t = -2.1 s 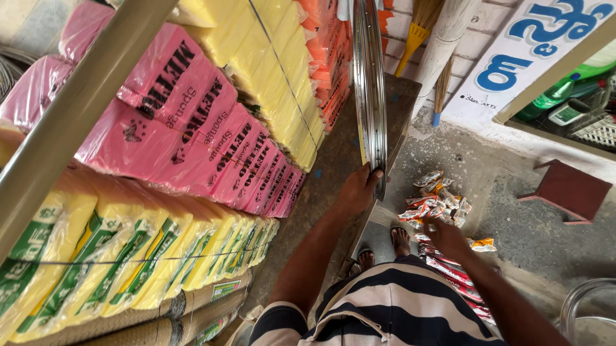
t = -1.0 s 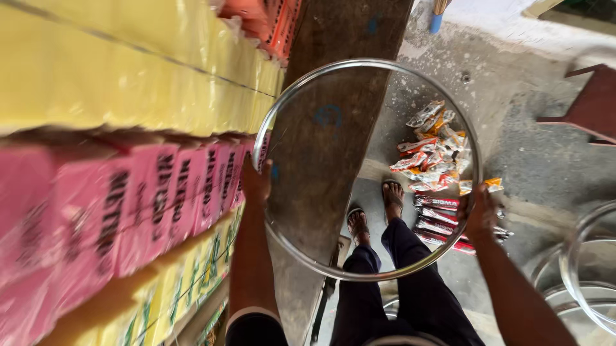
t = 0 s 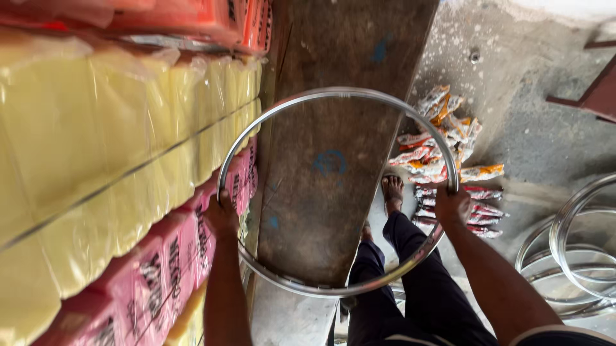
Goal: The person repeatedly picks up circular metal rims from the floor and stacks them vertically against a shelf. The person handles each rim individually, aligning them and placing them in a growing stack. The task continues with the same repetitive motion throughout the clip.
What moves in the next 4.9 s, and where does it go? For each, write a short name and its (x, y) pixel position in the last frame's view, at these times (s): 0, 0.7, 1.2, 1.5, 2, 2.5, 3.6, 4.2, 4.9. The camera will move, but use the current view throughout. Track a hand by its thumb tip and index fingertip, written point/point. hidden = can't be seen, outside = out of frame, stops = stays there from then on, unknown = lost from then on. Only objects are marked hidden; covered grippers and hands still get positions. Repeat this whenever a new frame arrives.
chrome bicycle rims: (338, 192) (349, 190) (432, 319) (377, 333) outside outside outside outside outside
left hand: (225, 189)/(224, 197) (240, 182)/(227, 175) outside outside outside outside outside outside outside
right hand: (442, 183)/(444, 190) (454, 185)/(458, 193) outside/(584, 297) outside/(378, 321) outside outside outside/(400, 343) outside outside/(398, 343)

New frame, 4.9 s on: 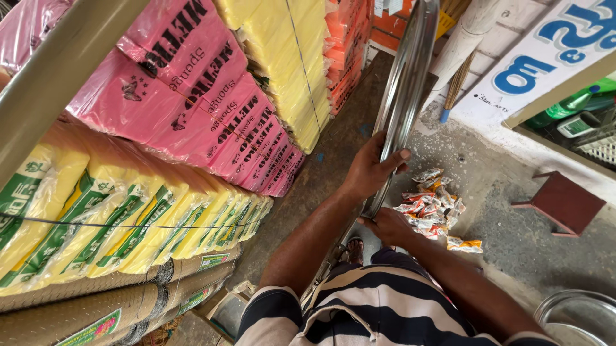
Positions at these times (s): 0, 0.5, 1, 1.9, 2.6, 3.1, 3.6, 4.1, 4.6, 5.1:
chrome bicycle rims: (402, 106) (403, 101) (412, 104) (406, 96) (410, 97) (411, 96) (415, 98) (415, 102) (421, 98) (414, 104)
left hand: (406, 152)/(402, 140) (416, 149)/(410, 139) (419, 149)/(415, 136) (403, 140)/(409, 133) (389, 158)/(391, 149) (391, 163)/(393, 152) (395, 163)/(397, 149) (394, 165)/(395, 153) (402, 164)/(404, 148) (403, 144)/(418, 147)
right hand: (359, 221)/(371, 221) (363, 218)/(370, 213) (369, 217)/(376, 214) (366, 209)/(370, 206) (372, 205)/(385, 213) (390, 186)/(399, 200) (381, 203)/(390, 204) (383, 194)/(400, 209) (379, 210)/(383, 205) (378, 214)/(382, 206)

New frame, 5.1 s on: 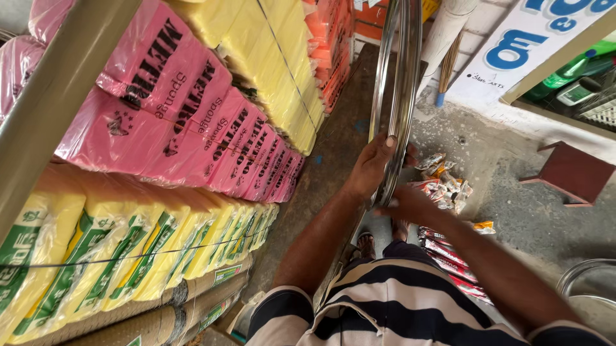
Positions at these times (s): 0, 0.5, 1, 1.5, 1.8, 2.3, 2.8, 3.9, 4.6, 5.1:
chrome bicycle rims: (396, 96) (390, 96) (394, 101) (388, 106) (393, 102) (401, 97) (400, 95) (391, 108) (396, 168) (364, 163)
left hand: (389, 140)/(406, 139) (386, 134)/(404, 135) (371, 132)/(404, 141) (367, 130)/(402, 142) (366, 127)/(402, 130) (361, 141)/(359, 146) (420, 124)/(422, 106) (398, 165)/(395, 165) (314, 150)/(304, 140) (292, 133)/(286, 141)
right hand: (379, 211)/(381, 201) (381, 204)/(389, 195) (383, 197)/(390, 196) (381, 195)/(387, 199) (368, 217)/(381, 213) (400, 195)/(410, 171) (419, 171)/(432, 173) (404, 121)/(411, 103) (475, 194)/(474, 188) (438, 186)/(443, 192)

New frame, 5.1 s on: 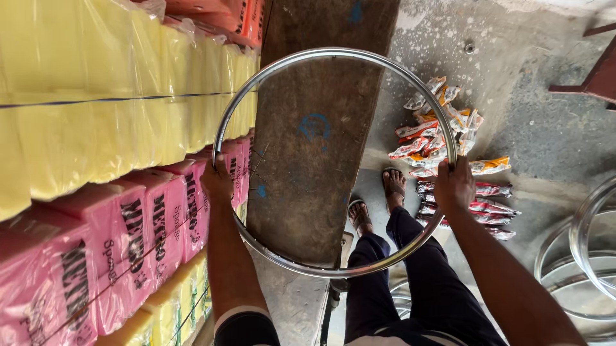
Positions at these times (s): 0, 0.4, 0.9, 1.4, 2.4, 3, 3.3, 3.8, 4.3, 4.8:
chrome bicycle rims: (334, 162) (334, 160) (334, 162) (362, 140) (348, 199) (344, 199) (350, 281) (351, 227) (356, 231) (421, 261)
left hand: (220, 155)/(220, 160) (222, 160)/(224, 171) (224, 153)/(223, 162) (292, 185)/(275, 170) outside outside outside outside outside/(371, 315) (395, 328)/(390, 314)
right hand: (442, 163)/(450, 167) (436, 151)/(438, 159) (436, 161)/(439, 168) (472, 141)/(475, 145) (374, 301)/(385, 281) (372, 297)/(389, 278) (376, 338)/(376, 304) (372, 343)/(374, 310) outside/(385, 324) (469, 324)/(477, 312)

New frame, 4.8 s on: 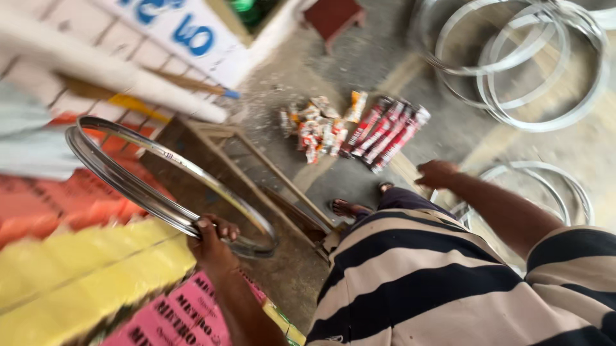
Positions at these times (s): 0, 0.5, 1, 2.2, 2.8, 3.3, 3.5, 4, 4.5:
chrome bicycle rims: (171, 187) (316, 86) (447, 28) (514, 55) stops
chrome bicycle rims: (501, 211) (501, 211) (501, 211) (501, 211) outside outside outside (333, 98) (155, 274)
left hand: (203, 220)/(212, 219) (337, 106)/(334, 112) outside/(478, 6) (597, 102)/(594, 78) (592, 151)/(583, 144) (559, 102)/(556, 85) (524, 96)/(509, 87) (355, 159)/(327, 165) (184, 276)/(183, 276)
right hand: (413, 184)/(417, 172) (483, 204)/(490, 206) (506, 200)/(512, 209) (523, 200)/(535, 203) (499, 200)/(507, 203) (499, 212)/(500, 217) (480, 227)/(482, 231) (471, 221)/(469, 214) (414, 181)/(420, 174)

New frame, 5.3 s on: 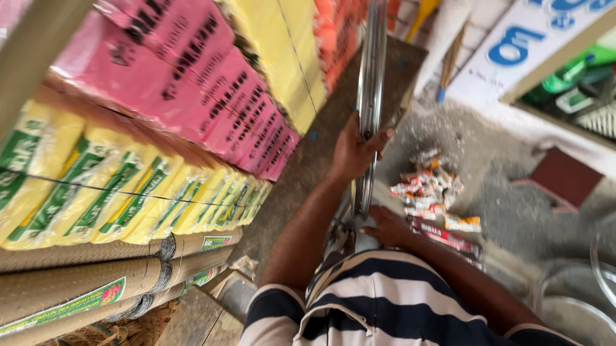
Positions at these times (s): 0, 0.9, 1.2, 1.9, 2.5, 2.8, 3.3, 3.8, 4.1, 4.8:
chrome bicycle rims: (370, 106) (382, 113) (369, 109) (371, 113) (389, 125) (388, 133) (389, 123) (395, 106) (398, 105) (401, 97)
left hand: (392, 131)/(378, 122) (441, 131)/(444, 128) (501, 153)/(500, 150) (461, 118)/(458, 113) (420, 150)/(413, 146) (416, 158)/(409, 151) (406, 145)/(402, 139) (384, 188)/(388, 181) (387, 197)/(386, 188) (399, 173)/(399, 163)
right hand: (364, 230)/(371, 216) (389, 229)/(396, 218) (382, 231)/(391, 225) (357, 226)/(356, 208) (385, 239)/(393, 232) (392, 225)/(396, 219) (381, 235)/(391, 236) (400, 178)/(400, 188) (414, 149)/(409, 164) (401, 133)/(433, 104)

